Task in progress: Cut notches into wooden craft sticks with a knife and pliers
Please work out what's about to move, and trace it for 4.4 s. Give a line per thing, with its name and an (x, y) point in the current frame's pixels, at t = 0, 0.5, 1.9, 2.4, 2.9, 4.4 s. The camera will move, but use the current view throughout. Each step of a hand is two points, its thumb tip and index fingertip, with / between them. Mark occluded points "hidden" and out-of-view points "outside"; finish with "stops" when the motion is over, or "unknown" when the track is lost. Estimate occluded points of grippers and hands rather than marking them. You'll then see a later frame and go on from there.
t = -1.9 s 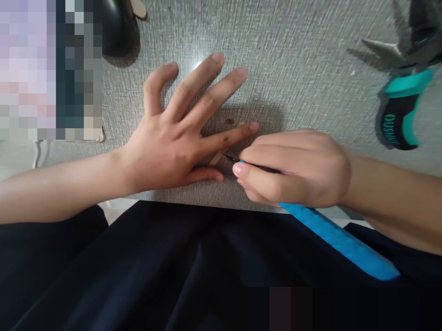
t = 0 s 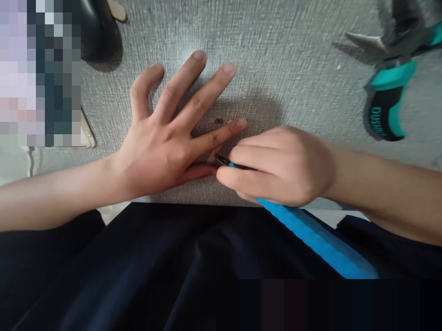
blue utility knife: (294, 221) (278, 216) (390, 132) (388, 97) (388, 25) (251, 145)
wooden craft stick: (216, 152) (215, 142) (200, 122) (199, 127) (200, 143) (202, 138)
left hand: (216, 163)/(247, 116) (210, 163)/(242, 112) (198, 125)/(201, 118) (190, 120)/(195, 118) (179, 155)/(187, 143) (182, 150)/(181, 146)
right hand: (231, 169)/(222, 176) (228, 203)/(222, 180) (303, 108)/(283, 72) (279, 93)/(335, 23) unknown

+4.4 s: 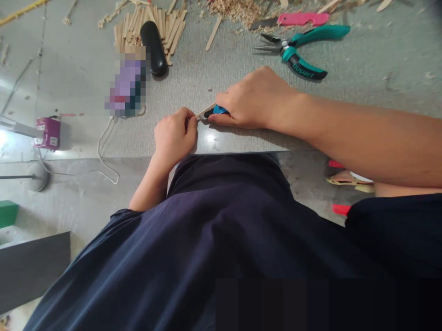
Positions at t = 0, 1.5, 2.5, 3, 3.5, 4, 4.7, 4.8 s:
blue utility knife: (235, 106) (241, 102) (241, 104) (242, 103) (242, 103) (243, 102) (249, 101) (249, 102)
right hand: (205, 121)/(219, 118) (199, 123)/(211, 96) (203, 122)/(214, 98) (204, 121)/(215, 100) (203, 121)/(214, 100) (204, 120)/(217, 98) (206, 122)/(222, 99) (205, 123)/(223, 101)

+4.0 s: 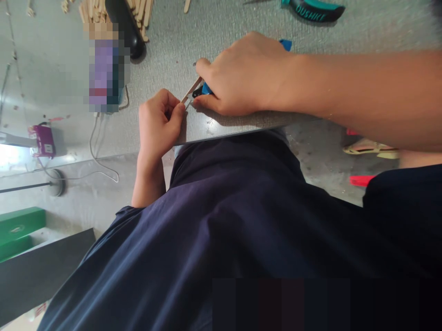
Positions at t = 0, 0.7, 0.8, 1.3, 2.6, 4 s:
right hand: (193, 102)/(205, 75) (195, 105)/(212, 74) (195, 106)/(213, 76) (191, 109)/(190, 55) (192, 110)/(201, 76) (186, 110)/(197, 89)

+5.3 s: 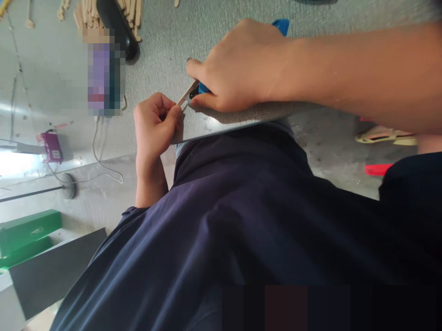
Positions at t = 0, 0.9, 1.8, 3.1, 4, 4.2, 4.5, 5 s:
blue utility knife: (231, 66) (224, 64) outside (225, 98) (223, 103) (222, 104) (220, 105) (223, 93)
wooden craft stick: (186, 95) (190, 101) outside (199, 114) (198, 114) (198, 114) (200, 113) (202, 118)
left hand: (182, 100)/(172, 115) (181, 101)/(179, 115) outside/(175, 46) (209, 138)/(204, 129) (204, 135)/(204, 133) (205, 135)/(203, 132) (205, 136)/(206, 133) (204, 134)/(207, 130)
right hand: (187, 105)/(194, 73) (197, 98)/(197, 59) (148, 44)/(201, 35) (212, 107)/(223, 114) (212, 113)/(222, 114) (211, 112)/(222, 114) (217, 110)/(224, 116) (228, 110)/(225, 116)

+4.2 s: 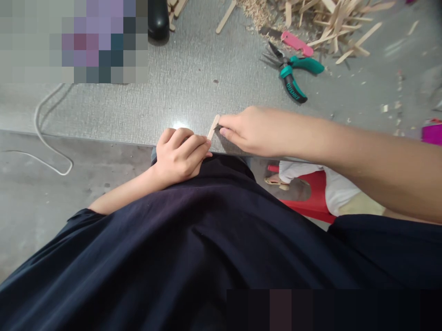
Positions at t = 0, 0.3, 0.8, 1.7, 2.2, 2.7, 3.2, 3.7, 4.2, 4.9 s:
blue utility knife: (227, 129) (226, 128) (237, 122) (269, 104) (249, 152) (243, 153) (241, 155) (244, 155) (248, 154) (249, 151)
wooden craft stick: (213, 129) (213, 128) (213, 134) (220, 91) (228, 98) (228, 100) (225, 101) (224, 100) (237, 98) (235, 93)
left hand: (212, 150)/(209, 146) (210, 151)/(210, 148) (209, 148)/(213, 146) (222, 102)/(217, 120) (222, 111)/(216, 127) (223, 109)/(215, 128) (221, 112)/(207, 128) (221, 114)/(206, 129) (235, 109)/(216, 129) (229, 98)/(216, 125)
right hand: (219, 132)/(221, 136) (225, 132)/(222, 138) (229, 136)/(230, 140) (254, 94)/(229, 110) (230, 117)/(233, 130) (223, 117)/(230, 131) (221, 117)/(232, 135) (221, 120)/(233, 138) (224, 118)/(231, 133) (232, 111)/(233, 129)

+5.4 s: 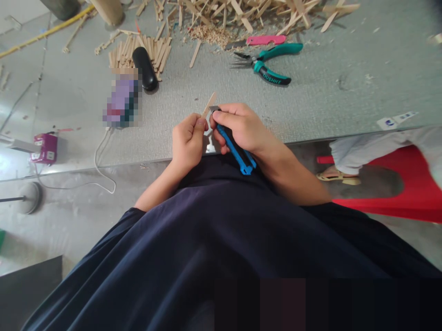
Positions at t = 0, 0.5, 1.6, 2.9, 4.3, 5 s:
blue utility knife: (232, 144) (230, 147) (226, 148) (231, 151) (228, 146) (224, 147)
left hand: (204, 113)/(203, 133) (201, 111)/(204, 132) (202, 113)/(203, 130) (202, 124)/(198, 136) (202, 115)/(199, 120) (208, 118)/(200, 131)
right hand: (208, 115)/(211, 127) (204, 121)/(209, 132) (204, 119)/(210, 131) (192, 122)/(211, 132) (201, 116)/(210, 130) (200, 120)/(209, 135)

